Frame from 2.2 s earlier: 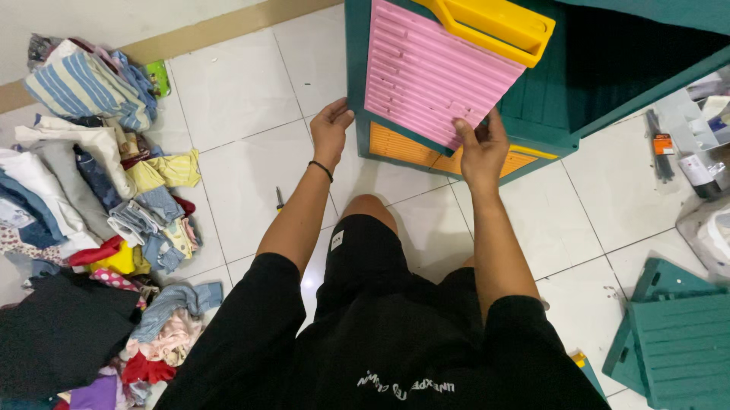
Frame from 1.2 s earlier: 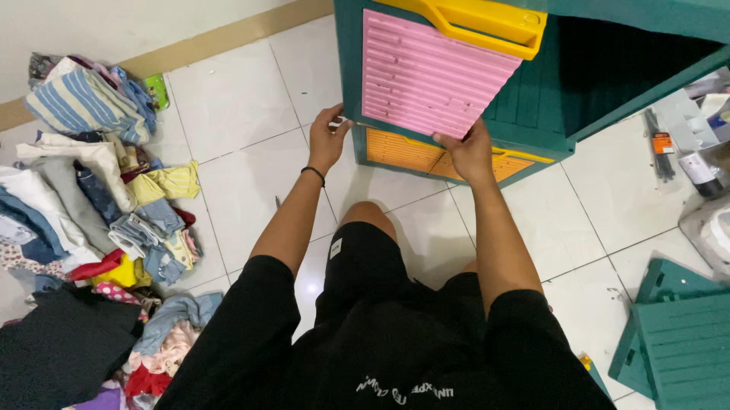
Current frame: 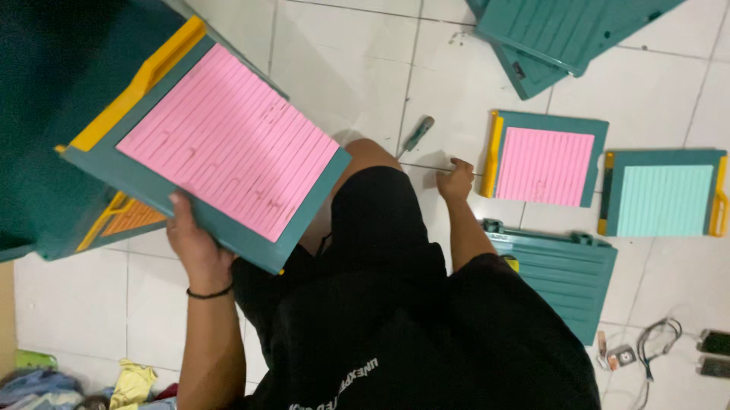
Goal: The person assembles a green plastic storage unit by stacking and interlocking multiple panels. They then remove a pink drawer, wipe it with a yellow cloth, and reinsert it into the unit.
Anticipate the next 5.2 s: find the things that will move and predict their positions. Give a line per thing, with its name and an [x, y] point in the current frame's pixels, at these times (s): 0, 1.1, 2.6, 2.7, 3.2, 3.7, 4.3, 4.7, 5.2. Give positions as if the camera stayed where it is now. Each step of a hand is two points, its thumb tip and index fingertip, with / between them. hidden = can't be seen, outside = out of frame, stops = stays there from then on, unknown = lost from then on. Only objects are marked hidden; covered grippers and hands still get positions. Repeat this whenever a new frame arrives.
pink and green door panel with yellow handle: [217, 142] [289, 190] [251, 172] [257, 169] [271, 144] [161, 194] [91, 211] [94, 207] [85, 211]
yellow cloth: [511, 263] [511, 263] [511, 263] [510, 260] [498, 231] [241, 193] [168, 214] [172, 197] [175, 204]
left hand: [172, 195]/[184, 178] [246, 253]/[257, 232] [226, 242]/[215, 220] [227, 238]/[216, 216] [231, 211]/[234, 196] [148, 269]/[162, 247] [107, 278]/[115, 259] [106, 272]/[107, 258] [100, 273]/[105, 257]
right hand: [438, 169]/[454, 156] [349, 182]/[346, 168] [459, 258]/[472, 245] [466, 257]/[484, 247] [505, 225]/[513, 221] [254, 252]/[235, 245] [183, 266]/[161, 261] [182, 252]/[159, 245] [182, 266]/[168, 259]

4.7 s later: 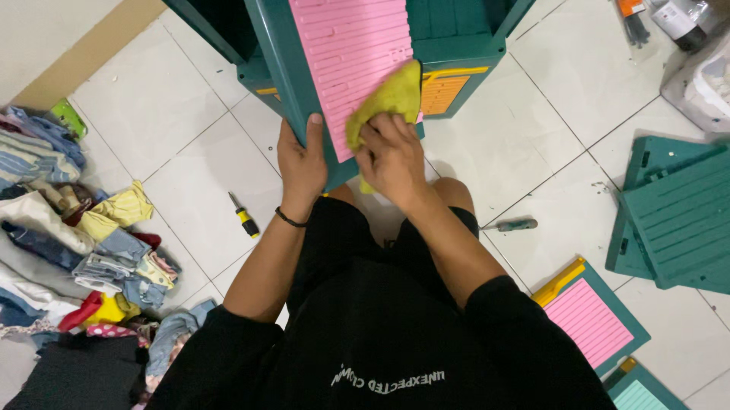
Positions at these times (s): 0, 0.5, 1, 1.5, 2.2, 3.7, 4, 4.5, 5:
pink and green door panel with yellow handle: [348, 66] [341, 64] [339, 57] [333, 56] [333, 56] [332, 51] [331, 47] [335, 49] [331, 44]
yellow cloth: [386, 102] [383, 108] [365, 106] [407, 98] [378, 103] [396, 93] [404, 87] [403, 73] [384, 85]
right hand: [366, 146]/[362, 129] [358, 156]/[360, 144] [366, 151]/[355, 142] [393, 149]/[376, 131] [377, 146]/[370, 139] [385, 130]/[375, 123] [389, 119]/[386, 118] [383, 113]/[379, 108] [367, 129]/[365, 123]

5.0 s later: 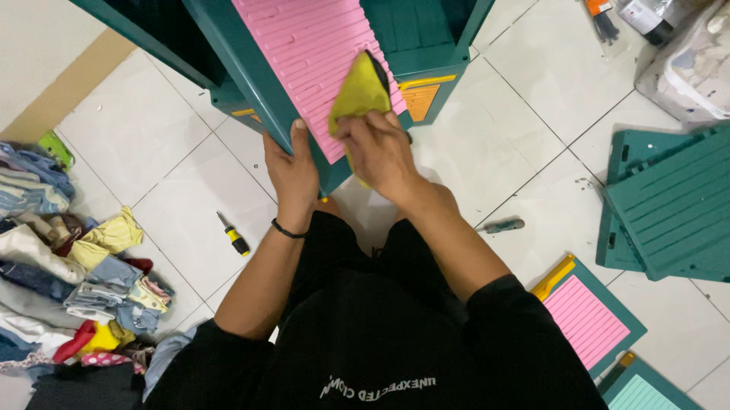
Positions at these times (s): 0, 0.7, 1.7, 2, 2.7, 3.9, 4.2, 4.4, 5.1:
pink and green door panel with yellow handle: [308, 59] [312, 65] [313, 62] [320, 63] [315, 65] [324, 65] [319, 59] [317, 63] [330, 69]
yellow cloth: [362, 96] [376, 74] [361, 76] [375, 72] [376, 70] [350, 69] [346, 60] [364, 30] [332, 20]
left hand: [297, 122]/[290, 114] [305, 124]/[290, 112] [304, 124]/[291, 112] [310, 126]/[294, 111] [305, 128]/[293, 116] [305, 130]/[287, 114] [310, 128]/[293, 115] [307, 128]/[292, 114] [309, 135]/[295, 122]
right hand: [349, 139]/[346, 134] [359, 113]/[353, 107] [350, 117]/[342, 115] [352, 116]/[345, 108] [362, 109]/[357, 106] [345, 108]/[342, 109] [329, 97]/[328, 90] [339, 63]/[340, 54] [315, 65]/[315, 62]

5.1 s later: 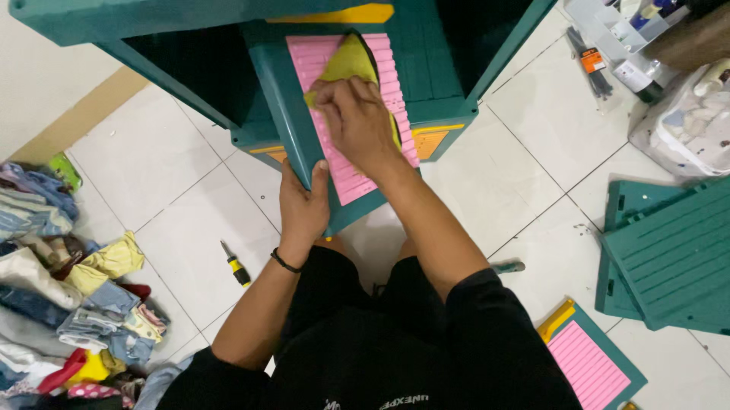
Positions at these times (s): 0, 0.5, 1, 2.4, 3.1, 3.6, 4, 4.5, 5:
pink and green door panel with yellow handle: [346, 108] [344, 115] [350, 114] [340, 115] [345, 127] [344, 121] [337, 142] [385, 172] [305, 104]
yellow cloth: [351, 68] [400, 77] [356, 56] [328, 133] [390, 168] [393, 165] [473, 202] [458, 234] [458, 234]
left hand: [323, 165]/[310, 153] [324, 166]/[311, 153] [330, 169]/[316, 159] [291, 175]/[315, 172] [299, 181]/[318, 166] [288, 175]/[306, 162] [277, 178]/[299, 172] [314, 221]/[309, 193] [247, 154]/[220, 126]
right hand: [333, 105]/[334, 102] [371, 99]/[371, 96] [333, 68]/[347, 58] [316, 182]/[312, 175] [381, 208]/[376, 203] [384, 196]/[379, 194] [464, 201]/[466, 196] [432, 178]/[427, 162] [338, 124]/[352, 100]

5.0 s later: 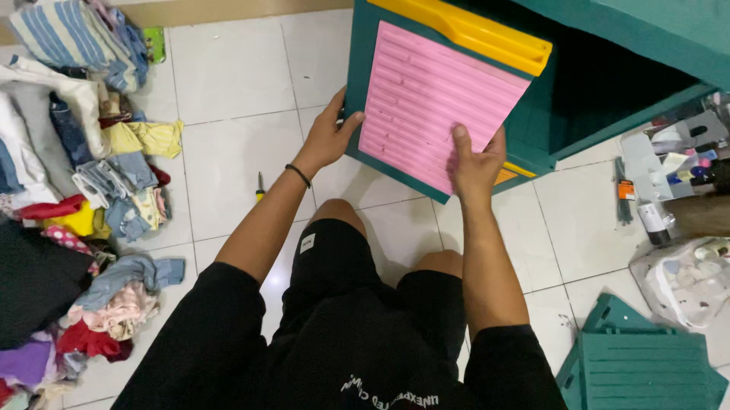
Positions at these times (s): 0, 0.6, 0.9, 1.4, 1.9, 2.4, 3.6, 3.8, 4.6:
pink and green door panel with yellow handle: [436, 100] [432, 100] [431, 99] [441, 91] [444, 89] [454, 86] [470, 87] stops
left hand: [361, 116]/[350, 83] [360, 106]/[350, 73] [351, 104]/[349, 69] [358, 132]/[357, 105] [360, 124]/[357, 107] [365, 124]/[364, 106] [377, 117]/[375, 95] stops
right hand: [459, 128]/[477, 116] [457, 128]/[473, 118] [459, 127]/[476, 119] [465, 119]/[479, 113] [467, 116]/[481, 111] [479, 114]/[492, 108] [449, 154]/[467, 133] [451, 159]/[469, 137] [458, 153]/[469, 143]

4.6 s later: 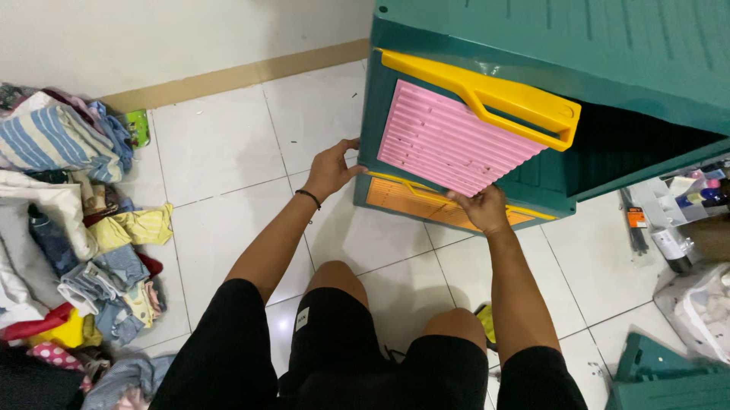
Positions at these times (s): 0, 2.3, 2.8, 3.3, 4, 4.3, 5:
pink and green door panel with yellow handle: [454, 132] hidden [396, 108] [383, 100] stops
pink and green door panel with yellow handle: hidden hidden outside outside outside outside [666, 390]

